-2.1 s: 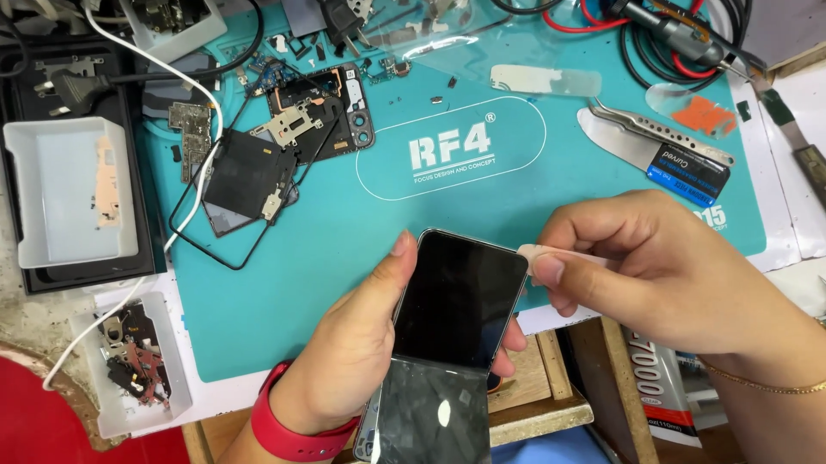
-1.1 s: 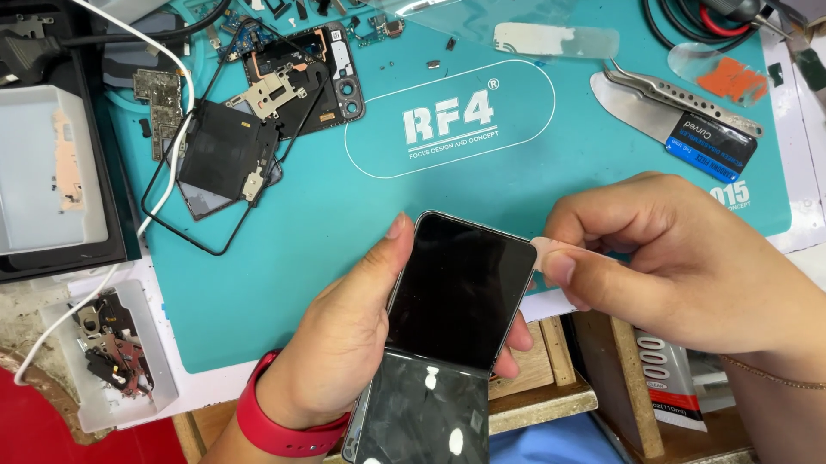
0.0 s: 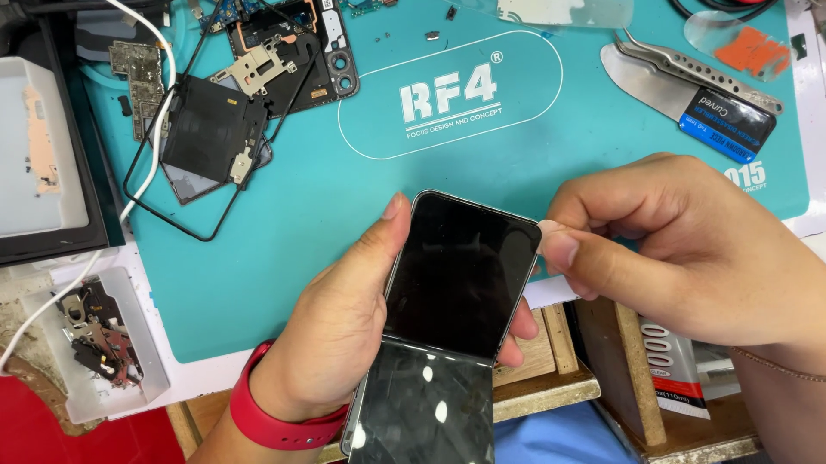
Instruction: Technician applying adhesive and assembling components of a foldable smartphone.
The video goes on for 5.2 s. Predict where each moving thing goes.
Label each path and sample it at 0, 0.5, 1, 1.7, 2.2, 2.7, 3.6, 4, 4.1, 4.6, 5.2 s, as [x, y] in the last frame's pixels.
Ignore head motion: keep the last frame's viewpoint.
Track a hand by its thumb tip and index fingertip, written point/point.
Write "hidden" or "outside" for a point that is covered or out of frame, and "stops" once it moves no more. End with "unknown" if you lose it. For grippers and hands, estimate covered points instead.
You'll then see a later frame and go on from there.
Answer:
foldable smartphone with loose screen: [440, 348] [444, 346] [450, 349] [460, 345] [464, 344] [465, 344] [467, 297] [467, 300] [467, 298] stops
thin pink pry card: [558, 236] [556, 236] [559, 237] [562, 238] [565, 249] [562, 259] [568, 193] [565, 208] [561, 212] [555, 215] [548, 240]
left hand: [396, 196]/[470, 198] [396, 194]/[513, 222] [392, 208]/[439, 171] [390, 219]/[423, 185] [386, 217]/[441, 186] [390, 217]/[441, 185] [396, 208]/[465, 178] [406, 204]/[531, 230] [405, 202]/[533, 231] [397, 202]/[531, 265] [390, 210]/[430, 170]
right hand: [545, 236]/[596, 295] [542, 239]/[585, 300] [546, 241]/[575, 299] [548, 238]/[566, 292] [546, 236]/[569, 297] [541, 252]/[558, 310] [571, 192]/[575, 241] [555, 211]/[568, 263] [554, 216]/[565, 267] [552, 216]/[562, 265] [542, 246]/[560, 287]

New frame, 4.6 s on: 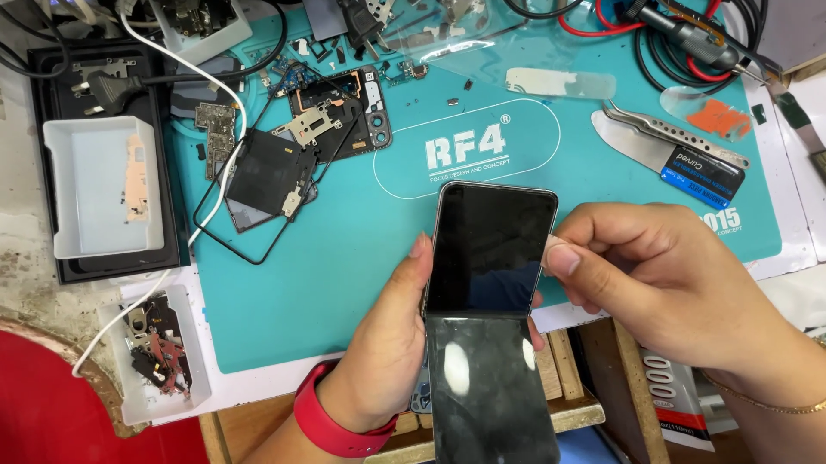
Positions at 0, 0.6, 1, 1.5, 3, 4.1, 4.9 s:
thin pink pry card: [554, 249] [549, 269] [547, 273] [543, 280] [570, 264] [571, 274] [556, 274]
left hand: [423, 234]/[535, 291] [417, 241]/[448, 209] [419, 242]/[443, 213] [425, 230]/[529, 253] [401, 235]/[514, 222] [413, 239]/[522, 235] [403, 236]/[515, 242]
right hand: [552, 249]/[561, 291] [544, 274]/[560, 310] [542, 279]/[576, 321] [541, 286]/[563, 324] [547, 269]/[553, 269] [538, 284]/[549, 285] [547, 277]/[552, 275]

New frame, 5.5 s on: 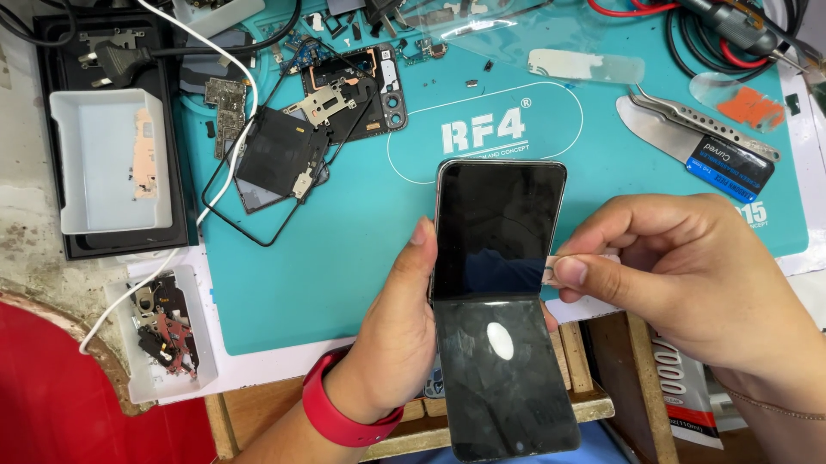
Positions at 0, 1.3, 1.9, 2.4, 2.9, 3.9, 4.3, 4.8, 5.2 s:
foldable smartphone with loose screen: [485, 299] [481, 294] [483, 296] [486, 297] [488, 299] [460, 278] [430, 256] [451, 279] [477, 269]
thin pink pry card: [577, 267] [573, 260] [565, 266] [563, 269] [563, 270] [564, 236] [672, 188] [693, 207] [670, 214]
left hand: [427, 220]/[534, 234] [424, 218]/[542, 222] [423, 221]/[538, 223] [425, 219]/[531, 223] [425, 216]/[502, 182] [385, 205]/[516, 238] [418, 169]/[453, 181] [520, 221]/[479, 242] [554, 325]/[497, 243]
right hand: [560, 270]/[568, 272] [564, 271]/[558, 248] [561, 267]/[566, 269] [560, 270]/[565, 269] [559, 271]/[564, 269] [597, 243]/[603, 233] [692, 190]/[665, 170] [716, 213]/[695, 195] [695, 221]/[681, 200]

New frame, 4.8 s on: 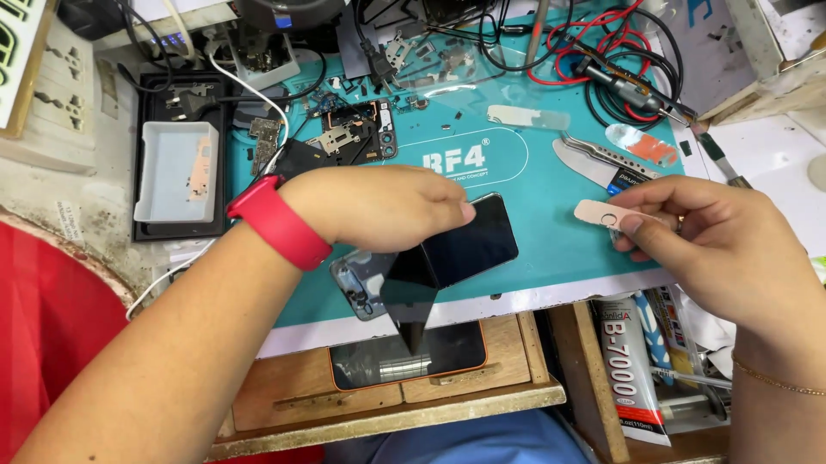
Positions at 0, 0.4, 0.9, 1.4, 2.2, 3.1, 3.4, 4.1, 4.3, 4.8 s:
foldable smartphone with loose screen: [426, 264] [445, 256] [436, 254] stops
thin pink pry card: [609, 215] [593, 221] [603, 235] [608, 356] [587, 392] [559, 375] stops
needle-tip squeeze bottle: hidden outside outside outside outside [576, 195] stops
left hand: [471, 211]/[447, 234] [496, 289]/[460, 235] [626, 339]/[560, 228] [552, 293]/[556, 300] [589, 379]/[541, 398] [556, 366]/[520, 383] stops
right hand: [624, 218]/[611, 207] [610, 225]/[600, 210] [630, 261]/[641, 247] [639, 386]/[647, 380] outside [629, 212]/[598, 177] [627, 209]/[599, 179] [631, 213]/[600, 181] [633, 214]/[600, 182] [625, 216]/[617, 179]

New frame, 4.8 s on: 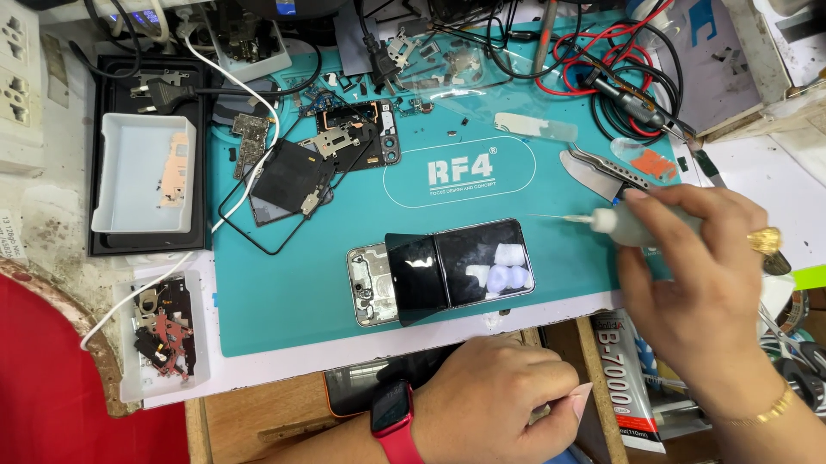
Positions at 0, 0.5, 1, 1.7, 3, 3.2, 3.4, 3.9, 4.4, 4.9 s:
thin pink pry card: [581, 398] [579, 428] [574, 418] [572, 416] [573, 418] [572, 418] [572, 419] [576, 427] stops
needle-tip squeeze bottle: [641, 226] [599, 377] [588, 371] [588, 371] [588, 374] [587, 374] [588, 374] [608, 398] [653, 269] [637, 267]
left hand: [577, 392]/[533, 408] [579, 424]/[534, 427] [571, 416]/[534, 423] [571, 415]/[535, 424] [573, 417]/[538, 425] [572, 418]/[539, 426] [574, 418]/[539, 426] [574, 423]/[532, 429] [567, 424]/[523, 429] [568, 422]/[523, 426]
right hand: [636, 234]/[634, 198] [603, 363]/[565, 336] [591, 353]/[552, 347] [587, 351]/[548, 342] [585, 356]/[548, 342] [584, 355]/[549, 344] [585, 353]/[548, 342] [612, 385]/[586, 341] [659, 269]/[634, 234] [648, 265]/[613, 238]

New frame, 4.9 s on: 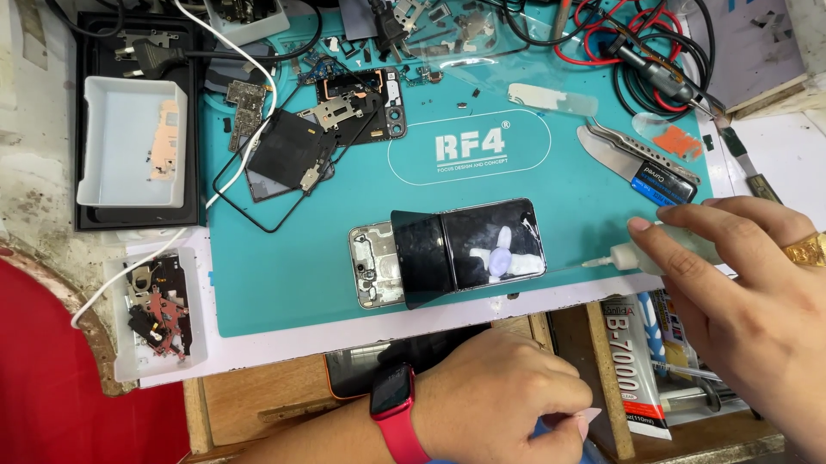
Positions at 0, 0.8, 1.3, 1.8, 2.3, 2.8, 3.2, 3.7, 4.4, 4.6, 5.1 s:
foldable smartphone with loose screen: [447, 253] [447, 253] [447, 253] [447, 253] [447, 253] [448, 256] [445, 259] [430, 247] stops
thin pink pry card: [586, 419] [587, 416] [598, 398] [611, 385] [646, 220] [647, 229] [633, 246] [555, 281] [543, 273] stops
needle-tip squeeze bottle: [667, 253] [665, 248] outside outside outside outside outside hidden hidden hidden hidden
left hand: [581, 414]/[534, 417] [579, 413]/[538, 420] [596, 377]/[546, 396] [603, 360]/[564, 390] [534, 297]/[543, 203] [508, 270]/[518, 200] [487, 251]/[518, 209] [497, 227]/[514, 195] [486, 224]/[506, 193] stops
right hand: [672, 251]/[636, 222] [679, 242]/[632, 219] outside [810, 302]/[786, 270] [653, 208]/[644, 213] [653, 222]/[645, 220] [635, 235]/[633, 231] [555, 270]/[557, 281] [545, 271]/[555, 291] [545, 270]/[551, 289] [541, 267]/[540, 286]

